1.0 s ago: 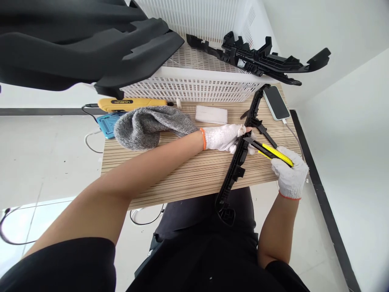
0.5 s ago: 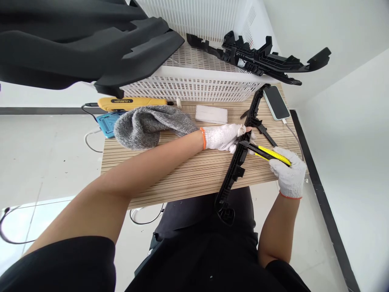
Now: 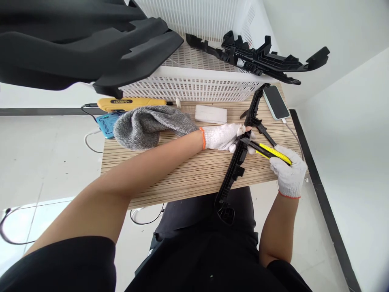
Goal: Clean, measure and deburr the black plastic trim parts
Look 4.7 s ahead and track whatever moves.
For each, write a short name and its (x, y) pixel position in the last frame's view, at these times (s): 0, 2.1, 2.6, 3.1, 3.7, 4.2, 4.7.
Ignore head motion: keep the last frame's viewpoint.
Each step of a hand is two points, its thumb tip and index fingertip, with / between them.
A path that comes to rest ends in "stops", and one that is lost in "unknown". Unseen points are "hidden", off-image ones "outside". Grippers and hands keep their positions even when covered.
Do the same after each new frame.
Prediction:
yellow utility knife: (269, 152) (269, 151) (269, 153) (270, 154) (277, 151) (272, 151) (272, 153)
left hand: (250, 128)/(257, 139) (250, 129)/(256, 140) (249, 129)/(257, 139) (251, 129)/(257, 139) (250, 149)/(257, 137) (252, 121)/(259, 135) (250, 128)/(257, 138)

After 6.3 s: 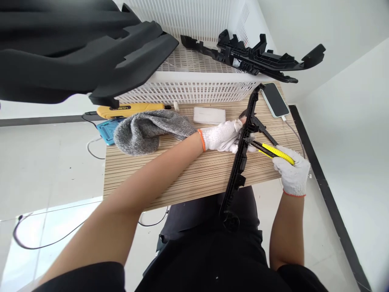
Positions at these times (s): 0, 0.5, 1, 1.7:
yellow utility knife: (272, 151) (271, 153) (272, 152) (281, 147)
left hand: (250, 118)/(258, 129) (254, 120)/(256, 134) (253, 121)/(255, 128) (253, 128)/(253, 137)
right hand: (271, 159)/(274, 149) (270, 159)/(274, 150) (272, 158)/(276, 148) (283, 155)/(288, 147)

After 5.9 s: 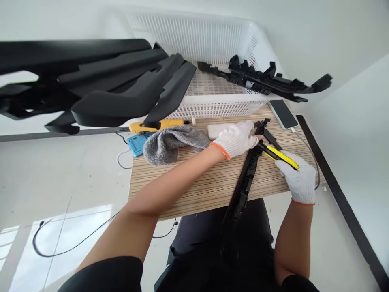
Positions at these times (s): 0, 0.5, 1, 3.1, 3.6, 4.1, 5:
long black plastic trim part: (247, 174) (249, 167) (245, 167) (245, 174) stops
yellow utility knife: hidden (294, 152) (291, 153) hidden hidden (280, 158) (277, 159)
left hand: (261, 135)/(249, 130) (266, 154)/(261, 125) (271, 132)/(265, 137) (257, 123)/(259, 128) unknown

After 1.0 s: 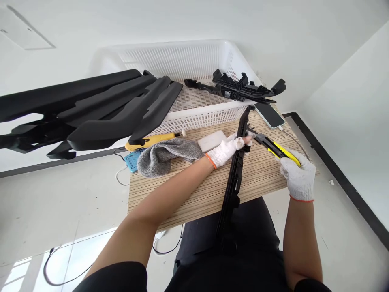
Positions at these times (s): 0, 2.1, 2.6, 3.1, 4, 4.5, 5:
long black plastic trim part: (236, 170) (239, 178) (238, 178) stops
yellow utility knife: (280, 151) hidden hidden (270, 158) (268, 159) (268, 165) (266, 167)
left hand: (255, 134)/(252, 139) (243, 127)/(247, 131) unknown

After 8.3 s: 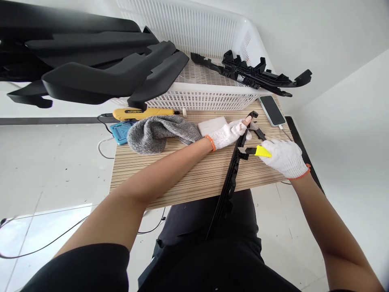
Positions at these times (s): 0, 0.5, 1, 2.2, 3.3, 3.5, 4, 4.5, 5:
long black plastic trim part: (233, 170) (233, 170) hidden (220, 174) stops
yellow utility knife: (262, 152) (262, 151) (264, 155) (260, 159) (259, 159) stops
right hand: (260, 151)/(263, 148) (260, 151)/(264, 148) (261, 154)/(265, 155) (257, 158)/(261, 160) stops

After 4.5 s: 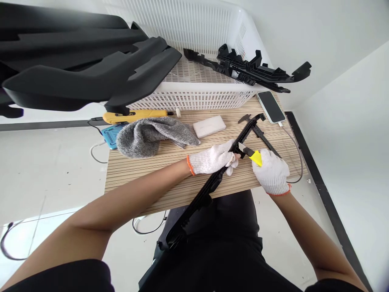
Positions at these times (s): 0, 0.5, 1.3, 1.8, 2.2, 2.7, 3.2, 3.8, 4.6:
yellow utility knife: (256, 158) (256, 157) (255, 157) (258, 156) (256, 159) (279, 157) (258, 155) (263, 147) (258, 149)
left hand: (242, 154)/(238, 156) (242, 153)/(238, 156) (240, 153)/(240, 155) (239, 158)/(239, 156) (239, 157)/(243, 153) (242, 143)/(241, 154) (248, 155)/(239, 157) (245, 164)/(235, 164) (243, 153)/(237, 157)
right hand: (256, 157)/(260, 156) (256, 157)/(260, 157) (255, 156)/(259, 157) (257, 156)/(260, 160) (255, 158)/(259, 162) (265, 156)/(261, 151) (256, 161)/(257, 155) (256, 158)/(259, 151) (255, 157)/(258, 152)

